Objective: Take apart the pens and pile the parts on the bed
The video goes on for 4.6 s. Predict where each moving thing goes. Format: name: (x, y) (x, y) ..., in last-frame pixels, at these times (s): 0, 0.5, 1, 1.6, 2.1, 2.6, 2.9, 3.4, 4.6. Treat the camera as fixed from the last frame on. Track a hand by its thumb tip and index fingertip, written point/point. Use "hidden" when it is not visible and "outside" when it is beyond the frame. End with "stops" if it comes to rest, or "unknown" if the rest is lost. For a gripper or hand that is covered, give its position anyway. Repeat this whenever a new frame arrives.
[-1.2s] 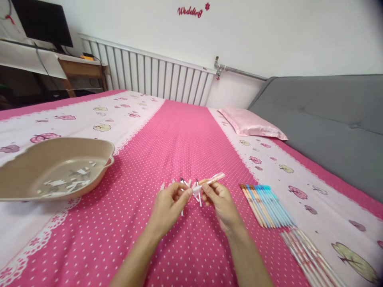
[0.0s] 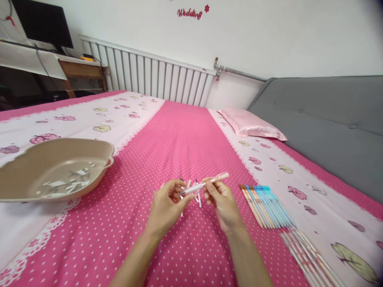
pink and white pen: (206, 184) (209, 182) (215, 179) (233, 177) (190, 194) hidden hidden hidden hidden
translucent pink pen grip section: hidden hidden hidden (175, 180) (199, 182) hidden hidden hidden hidden
bunch of pale pink pens: (311, 259) (311, 259) (311, 259) (311, 259) (311, 259) (311, 259) (311, 259) (301, 244) hidden
left hand: (193, 194)/(187, 188) (190, 190)/(189, 195) (185, 186)/(186, 202) (172, 181)/(171, 194) (176, 195)/(170, 191) (167, 196)/(161, 187) (136, 253)/(127, 233) outside/(129, 260) outside
right hand: (207, 181)/(203, 182) (206, 182)/(203, 182) (217, 178)/(213, 178) (229, 175)/(225, 177) (195, 189)/(195, 199) (208, 199)/(209, 196) (253, 238)/(273, 225) (302, 267)/(319, 262) unknown

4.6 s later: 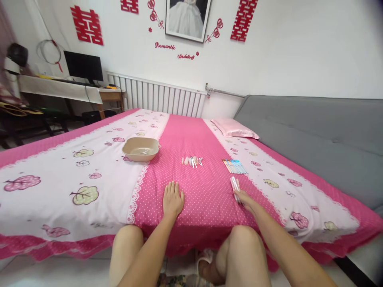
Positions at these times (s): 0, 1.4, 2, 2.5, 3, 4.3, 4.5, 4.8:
bunch of pale pink pens: hidden (238, 186) (193, 157) (185, 168) stops
pink and white pen: hidden hidden hidden hidden (178, 167) (187, 161) stops
left hand: (182, 192)/(177, 183) (183, 197)/(178, 186) (183, 167)/(183, 171) (185, 166)/(185, 171) (181, 167)/(181, 169) (184, 165)/(187, 171) (183, 165)/(185, 168) (182, 166)/(182, 168)

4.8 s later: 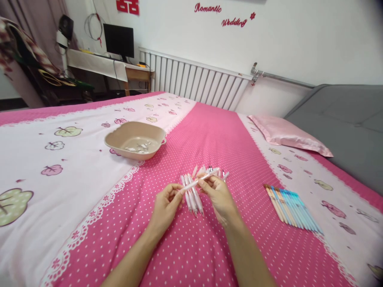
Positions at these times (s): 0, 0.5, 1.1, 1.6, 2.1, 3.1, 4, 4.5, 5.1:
pink and white pen: (199, 181) (199, 180) (198, 181) (200, 180) (199, 182) (201, 180) (224, 175) (224, 183) (224, 183)
translucent pink pen grip section: hidden hidden hidden hidden hidden hidden (186, 188) (197, 181) (225, 182)
left hand: (185, 190)/(185, 193) (187, 191)/(185, 188) (181, 188)/(186, 197) (183, 189)/(185, 199) (189, 194)/(187, 187) (181, 187)/(184, 206) (184, 189)/(184, 200) (188, 191)/(187, 203) (188, 194)/(190, 203)
right hand: (198, 179)/(197, 176) (197, 180)/(197, 176) (197, 181)/(197, 176) (197, 183)/(198, 176) (198, 182)/(198, 175) (203, 178)/(203, 172) (218, 172)/(220, 176) (189, 187)/(189, 188) (220, 181)/(221, 186)

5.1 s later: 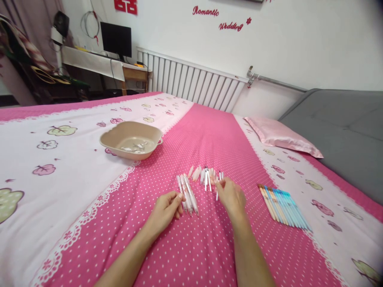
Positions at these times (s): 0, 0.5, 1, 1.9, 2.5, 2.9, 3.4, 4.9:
pale lilac pen: hidden hidden (191, 183) (194, 181) (193, 181) (193, 181) (195, 180) (210, 175)
left hand: (183, 194)/(185, 203) (184, 194)/(184, 204) (187, 198)/(182, 196) (184, 194)/(179, 192) (184, 194)/(178, 192) (177, 188)/(179, 204) (180, 190)/(180, 196) (175, 187)/(178, 204)
right hand: (215, 182)/(216, 186) (197, 194)/(197, 199) (188, 185)/(189, 186) (192, 182)/(189, 180) (192, 182)/(189, 180) (192, 182)/(189, 180) (192, 181)/(188, 179) (212, 171)/(210, 172)

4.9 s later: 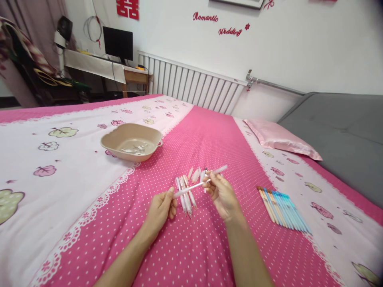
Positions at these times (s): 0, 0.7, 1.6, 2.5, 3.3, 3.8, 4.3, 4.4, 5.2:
pale lilac pen: (209, 177) (220, 186) stops
translucent lilac pen grip section: (179, 193) (196, 180) (228, 190) stops
left hand: (175, 188)/(177, 206) (177, 189)/(177, 200) (182, 202)/(182, 200) (188, 203)/(186, 200) (185, 198)/(189, 209) (186, 198)/(179, 192) (177, 190)/(179, 202) (179, 191)/(179, 196) (183, 195)/(178, 192)
right hand: (212, 173)/(210, 174) (195, 187)/(193, 189) (230, 183)/(227, 186) (187, 191)/(188, 191) (188, 187)/(186, 190) (191, 185)/(188, 182) stops

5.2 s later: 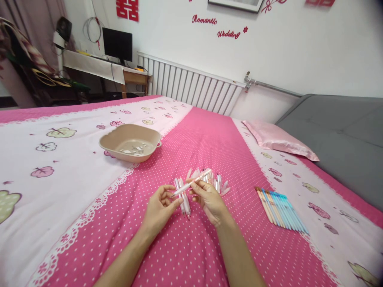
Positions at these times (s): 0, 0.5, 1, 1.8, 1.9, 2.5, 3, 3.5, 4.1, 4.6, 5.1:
peach and white pen: (193, 183) (193, 183) (194, 182) (197, 180) (201, 179) (238, 173) (217, 181) stops
translucent pink pen grip section: hidden hidden hidden hidden hidden (182, 190) (185, 185) (224, 173) (224, 184) stops
white pen with red pattern: hidden hidden hidden hidden hidden hidden hidden (185, 195) (185, 195) (182, 196) (189, 185)
left hand: (181, 195)/(177, 193) (175, 191)/(179, 208) (179, 194)/(179, 199) (176, 191)/(178, 202) (175, 190)/(178, 203) (175, 191)/(178, 203) (179, 193)/(178, 201) (184, 199)/(182, 202) (182, 199)/(181, 202) (180, 200)/(179, 200) (183, 201)/(181, 199)
right hand: (191, 184)/(187, 181) (192, 184)/(188, 181) (191, 184)/(187, 181) (195, 182)/(191, 179) (198, 179)/(194, 176) (230, 172)/(230, 170) (186, 190)/(181, 191) (217, 178)/(216, 183) (224, 185)/(227, 196) (181, 201)/(183, 199) (185, 192)/(188, 193)

